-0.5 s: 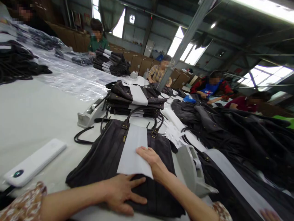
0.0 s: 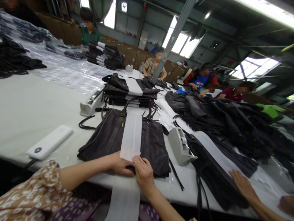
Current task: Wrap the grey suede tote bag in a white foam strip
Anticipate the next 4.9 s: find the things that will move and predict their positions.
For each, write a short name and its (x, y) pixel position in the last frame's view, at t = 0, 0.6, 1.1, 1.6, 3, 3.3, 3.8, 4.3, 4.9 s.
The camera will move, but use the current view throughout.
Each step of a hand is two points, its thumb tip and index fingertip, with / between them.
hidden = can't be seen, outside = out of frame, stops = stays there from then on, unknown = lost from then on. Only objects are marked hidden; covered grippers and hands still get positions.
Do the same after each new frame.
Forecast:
white foam strip: (132, 138) (132, 137) (133, 139) (133, 137) (127, 169) (125, 175) (121, 173) (132, 147) (131, 146)
left hand: (133, 175)/(139, 167) (132, 176)/(139, 167) (133, 176)/(140, 166) (130, 177)/(137, 157) (124, 170)/(132, 159) (124, 169)/(132, 159) (124, 171)/(132, 161) (122, 161)/(123, 152) (126, 146)/(123, 146)
right hand: (137, 164)/(132, 158) (139, 162)/(132, 154) (138, 162)/(132, 154) (133, 163)/(131, 156) (132, 198)/(125, 189) (128, 195)/(123, 186) (123, 191)/(117, 188) (134, 151)/(135, 154) (135, 143)/(140, 145)

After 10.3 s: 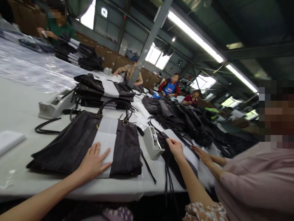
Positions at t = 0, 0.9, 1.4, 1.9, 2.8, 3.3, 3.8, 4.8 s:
grey suede tote bag: (94, 146) (94, 146) (94, 146) (94, 146) (94, 146) (94, 146) (94, 146) (105, 148)

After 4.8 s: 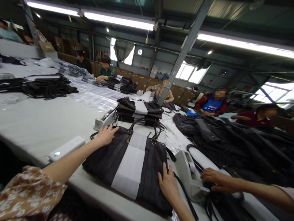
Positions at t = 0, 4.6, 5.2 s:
grey suede tote bag: (131, 167) (126, 170) (124, 170)
white foam strip: (131, 166) (126, 170) (124, 170)
left hand: (114, 137)/(116, 131) (95, 158)/(85, 143) (89, 168)/(86, 174)

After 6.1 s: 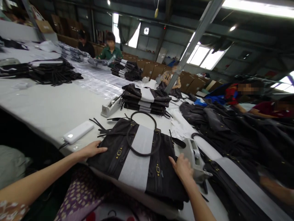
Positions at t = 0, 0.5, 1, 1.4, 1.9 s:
left hand: (108, 149)/(106, 149) (105, 148)/(102, 145) (140, 135)/(138, 122) (135, 140)/(134, 130) (136, 139)/(135, 129)
right hand: (170, 156)/(179, 156) (157, 179)/(160, 167) (157, 179)/(160, 168) (159, 175)/(161, 167) (160, 138)/(163, 133)

